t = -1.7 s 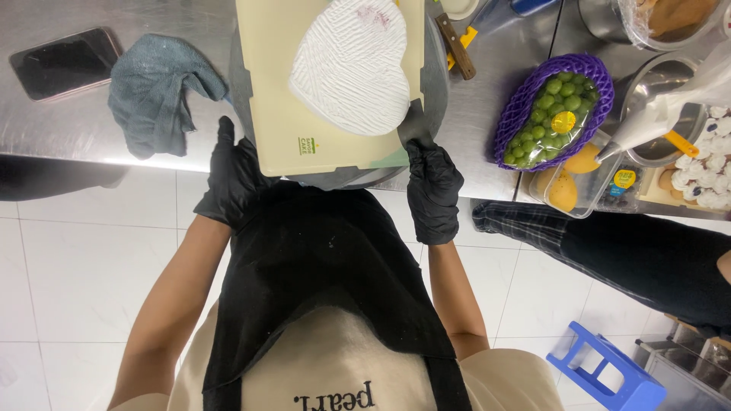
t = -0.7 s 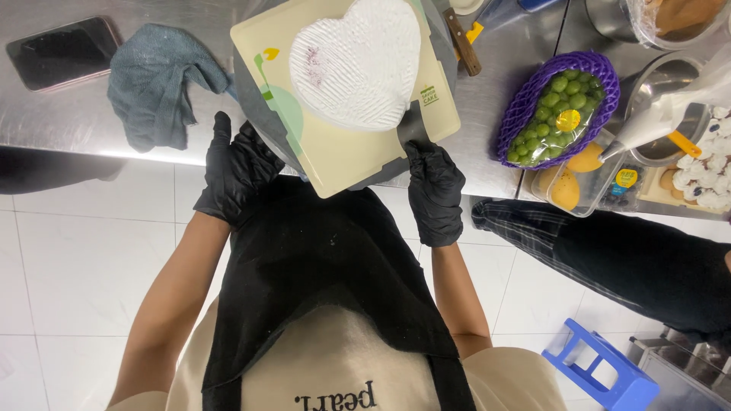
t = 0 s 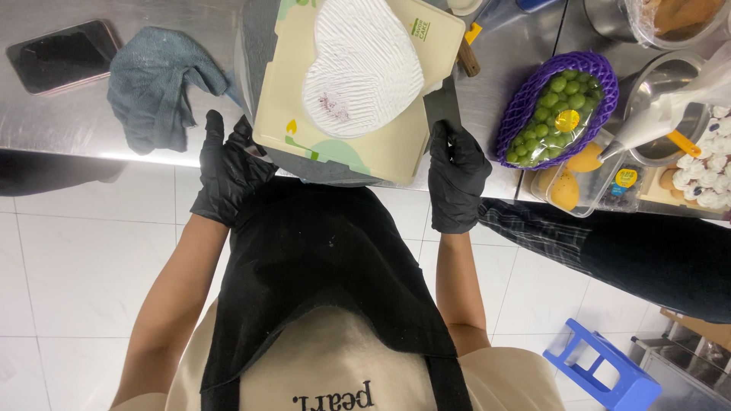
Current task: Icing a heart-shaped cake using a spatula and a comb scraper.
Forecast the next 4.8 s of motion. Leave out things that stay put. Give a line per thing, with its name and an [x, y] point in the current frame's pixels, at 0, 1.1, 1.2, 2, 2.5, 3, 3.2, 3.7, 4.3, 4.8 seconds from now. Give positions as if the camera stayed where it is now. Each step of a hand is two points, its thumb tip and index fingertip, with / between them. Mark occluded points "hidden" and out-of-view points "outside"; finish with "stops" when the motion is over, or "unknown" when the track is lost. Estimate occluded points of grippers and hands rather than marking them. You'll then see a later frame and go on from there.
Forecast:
black plastic scraper: [442, 107] [426, 120] [428, 120] [417, 102] [419, 89] [437, 91] [436, 92] [422, 112] [434, 106] [426, 119]
left hand: [210, 112]/[263, 110] [225, 113]/[276, 116] [246, 126]/[281, 127] [227, 122]/[279, 121] [184, 106]/[243, 95] [203, 112]/[264, 117] [207, 116]/[263, 118] [207, 111]/[262, 108] [226, 112]/[281, 115] [226, 117]/[282, 124]
right hand: [438, 135]/[447, 122] [426, 148]/[425, 151] [427, 148]/[426, 153] [417, 136]/[415, 133] [431, 109]/[427, 98] [444, 111]/[443, 101] [443, 116]/[438, 105] [435, 139]/[430, 125] [436, 129]/[435, 121] [441, 149]/[433, 131]

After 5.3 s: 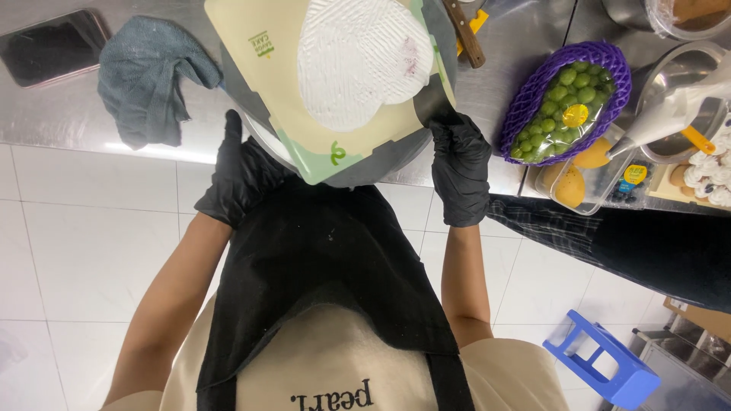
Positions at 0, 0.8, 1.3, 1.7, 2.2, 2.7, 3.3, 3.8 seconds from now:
black plastic scraper: [433, 100] [415, 89] [432, 88] [434, 92] [415, 110] [428, 103] [426, 112] [435, 104]
left hand: [225, 114]/[279, 119] [201, 109]/[255, 103] [229, 119]/[276, 122] [198, 110]/[252, 101] [206, 109]/[265, 102] [192, 109]/[250, 96] [210, 112]/[272, 110] [228, 117]/[283, 121]
right hand: [435, 125]/[435, 114] [420, 115]/[417, 106] [443, 109]/[438, 94] [438, 117]/[436, 110] [424, 133]/[421, 126] [432, 127]/[430, 121] [436, 141]/[428, 126] [433, 126]/[433, 118]

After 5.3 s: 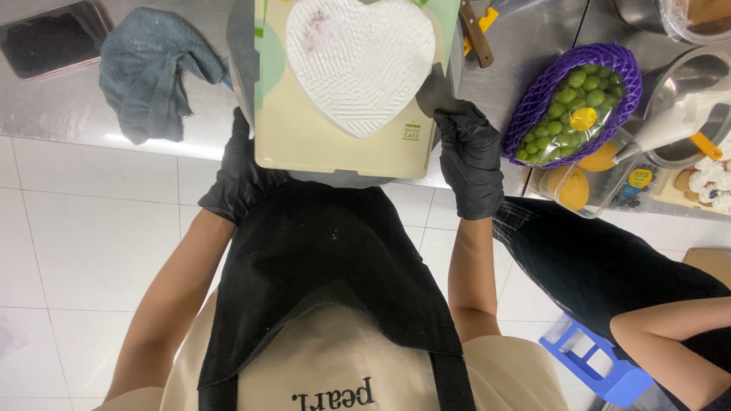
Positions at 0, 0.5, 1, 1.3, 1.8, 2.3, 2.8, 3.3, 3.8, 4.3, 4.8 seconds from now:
white heart-shaped cake on square board: [360, 63] [356, 63] [363, 64] [365, 60] [366, 59] [362, 58] [365, 59] [365, 58] [367, 58] [375, 56] [377, 53]
black plastic scraper: [435, 92] [427, 113] [432, 96] [433, 102] [441, 99] [426, 92] [448, 73] [444, 78] [445, 99] [555, 127] [373, 87]
left hand: [234, 110]/[284, 115] [235, 114]/[282, 118] [229, 113]/[285, 112] [197, 98]/[263, 90] [207, 100]/[268, 94] [223, 110]/[268, 108] [188, 102]/[256, 91] [208, 103]/[271, 97] [240, 110]/[290, 111] [226, 110]/[268, 118] [248, 115]/[286, 119]
right hand: [441, 119]/[438, 111] [438, 141]/[430, 129] [436, 123]/[436, 115] [441, 131]/[436, 115] [438, 123]/[438, 112] [429, 117]/[427, 106] [461, 89]/[453, 71] [449, 105]/[448, 94] [453, 124]/[451, 115] [576, 168]/[595, 163] [397, 92]/[396, 42]

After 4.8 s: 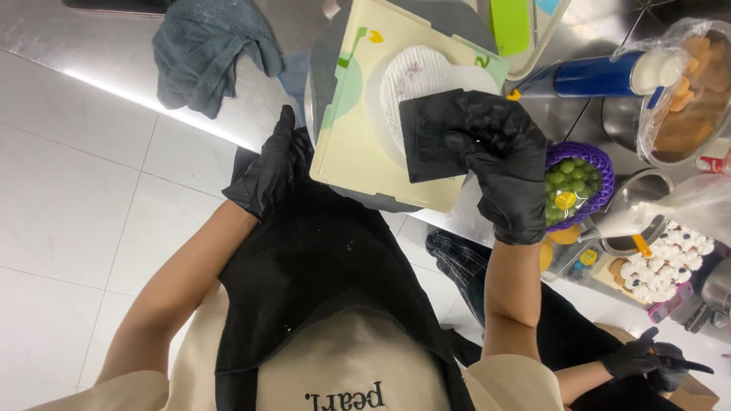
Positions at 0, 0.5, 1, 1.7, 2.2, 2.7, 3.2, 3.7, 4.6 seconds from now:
white heart-shaped cake on square board: [425, 100] [427, 124] [426, 125] [437, 113] [436, 133] [433, 129] [430, 132] [432, 136] [434, 129]
round metal turntable with gray mat: [402, 105] [405, 115] [401, 118] [404, 120] [401, 120] [401, 121] [405, 119] stops
black plastic scraper: [436, 135] [479, 119] [490, 110] [415, 140] [432, 125] [473, 121] [489, 121] [487, 119] [466, 149]
left hand: [289, 109]/[320, 125] [275, 95]/[311, 120] [273, 107]/[284, 138] [274, 117]/[291, 146] [282, 108]/[314, 138] [282, 112]/[311, 130] [268, 115]/[315, 137] [260, 103]/[313, 128] [266, 97]/[319, 127]
right hand: [455, 146]/[472, 108] [489, 125]/[517, 108] [502, 114]/[536, 93] [430, 151]/[450, 135] [444, 131]/[466, 119] [482, 126]/[506, 115] [503, 126]/[524, 123] [502, 125]/[530, 125] [481, 159]/[510, 156]

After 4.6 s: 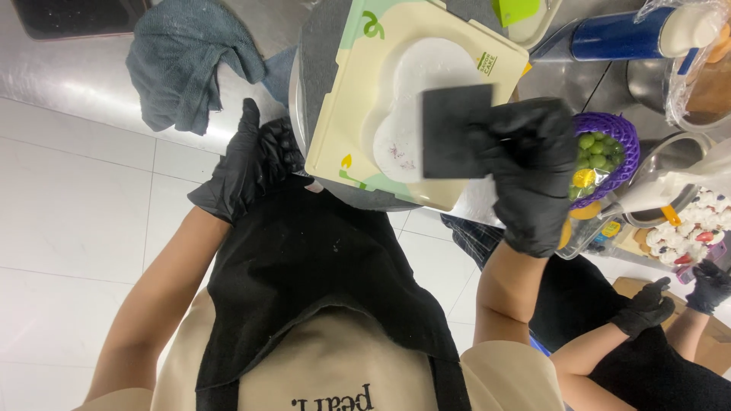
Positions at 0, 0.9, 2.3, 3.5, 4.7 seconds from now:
white heart-shaped cake on square board: [427, 107] [437, 102] [438, 98] [447, 107] [445, 112]
black plastic scraper: [457, 130] [397, 138] [433, 103] [432, 109] [510, 93]
left hand: [244, 98]/[306, 120] [243, 92]/[306, 111] [262, 111]/[296, 118] stops
right hand: [475, 139]/[506, 133] [429, 138]/[453, 128] [445, 107]/[465, 97] [451, 110]/[478, 97] [509, 94]/[536, 95]

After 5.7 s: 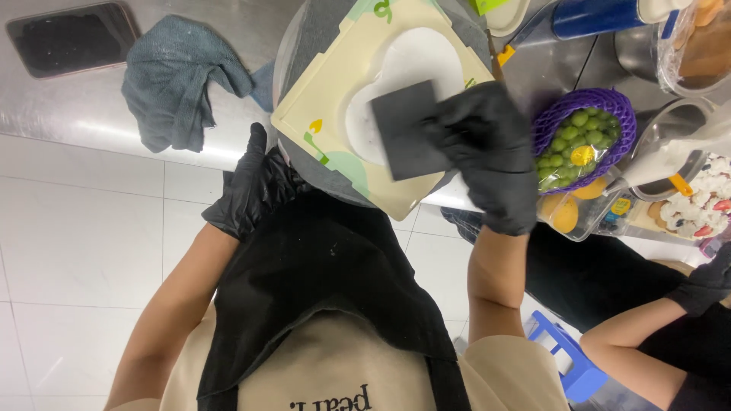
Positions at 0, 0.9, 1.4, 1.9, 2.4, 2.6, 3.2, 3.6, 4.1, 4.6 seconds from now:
white heart-shaped cake on square board: [409, 94] [321, 146] [321, 146] [321, 146] [321, 146] [321, 146] [321, 146] [464, 127] [423, 122] [423, 122]
round metal turntable with gray mat: [385, 98] [301, 139] [301, 139] [301, 139] [301, 139] [301, 139] [301, 139] [427, 118] [394, 108] [394, 108]
black plastic scraper: [411, 129] [555, 72] [267, 89] outside outside outside [564, 233] [585, 208] [468, 174] [441, 176]
left hand: [254, 125]/[297, 137] [146, 99]/[186, 98] outside outside outside outside outside [287, 131]/[315, 148] [254, 80]/[275, 99] [261, 45]/[296, 69]
right hand: [449, 122]/[472, 109] [594, 86]/[617, 80] [292, 94]/[290, 49] outside outside outside [541, 231]/[508, 233] [579, 219]/[595, 209] [479, 203]/[488, 190] [441, 201]/[455, 186]

